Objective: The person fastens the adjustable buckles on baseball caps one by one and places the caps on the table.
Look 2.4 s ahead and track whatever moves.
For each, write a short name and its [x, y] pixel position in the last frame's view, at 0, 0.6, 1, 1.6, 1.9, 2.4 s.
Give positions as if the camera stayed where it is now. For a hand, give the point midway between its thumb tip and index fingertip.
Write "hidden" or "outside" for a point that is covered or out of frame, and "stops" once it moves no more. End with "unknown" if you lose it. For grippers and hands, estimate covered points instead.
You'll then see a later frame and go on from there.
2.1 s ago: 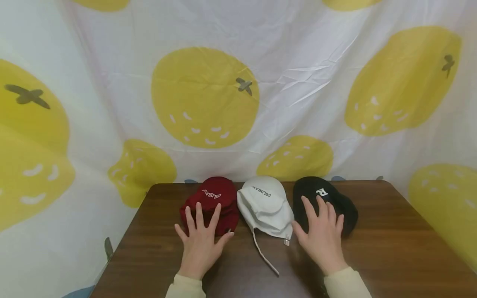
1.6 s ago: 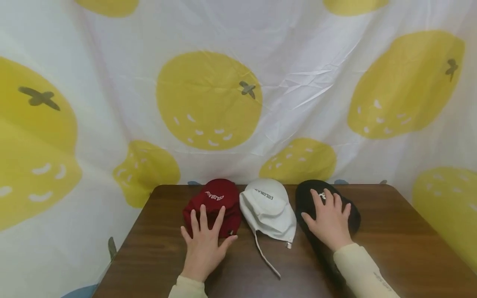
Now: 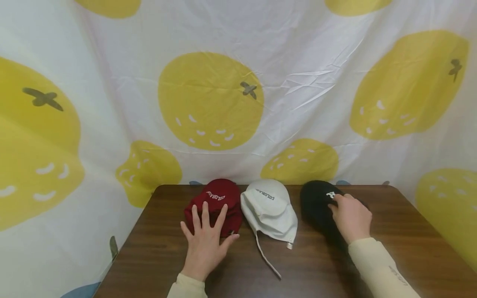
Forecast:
black baseball cap: [328, 207] [335, 205] [339, 199] [335, 192] [329, 192] [311, 196]
right hand: [329, 200] [336, 186] [341, 176] [335, 165] [328, 165] [311, 167]

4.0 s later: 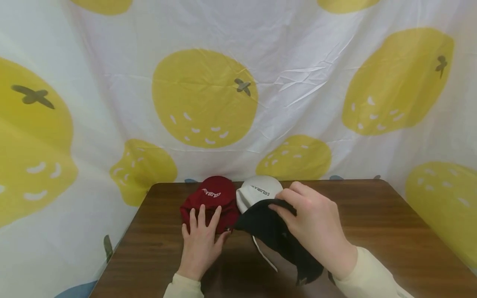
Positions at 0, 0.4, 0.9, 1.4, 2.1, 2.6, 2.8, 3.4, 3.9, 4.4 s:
black baseball cap: [282, 235] [280, 242] [278, 243] [278, 241] [277, 236] [276, 237] [276, 236] [276, 232] [273, 226] [270, 224]
left hand: [228, 216] [227, 215] [222, 210] [230, 192] [254, 204] [259, 218] [259, 220] [256, 214] [253, 209] [253, 207]
right hand: [274, 203] [271, 211] [268, 213] [268, 210] [267, 206] [266, 207] [266, 207] [264, 202] [275, 188] [281, 209]

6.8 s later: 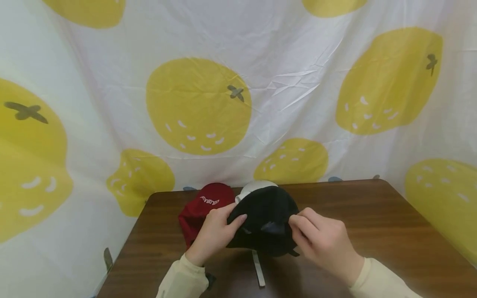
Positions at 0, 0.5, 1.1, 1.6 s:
left hand: [248, 213] [248, 212] [250, 208] [254, 199]
right hand: [293, 219] [301, 202] [302, 197] [301, 197]

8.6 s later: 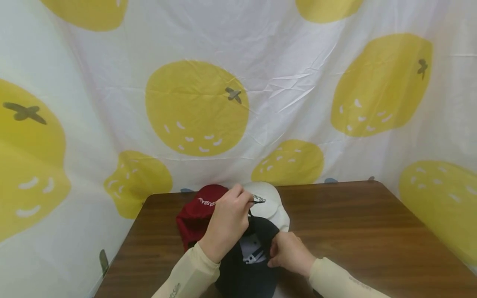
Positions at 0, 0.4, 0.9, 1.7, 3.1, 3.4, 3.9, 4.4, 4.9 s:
black baseball cap: [249, 254] [249, 255] [248, 255] [250, 253] [257, 244] [257, 245] [255, 250] [255, 257] [256, 261]
left hand: [255, 199] [256, 201] [254, 200] [255, 196] [260, 201] [262, 201] [264, 204] [264, 209] [265, 210]
right hand: [272, 255] [270, 254] [269, 255] [270, 225] [276, 190] [275, 190] [273, 193] [270, 199] [268, 201]

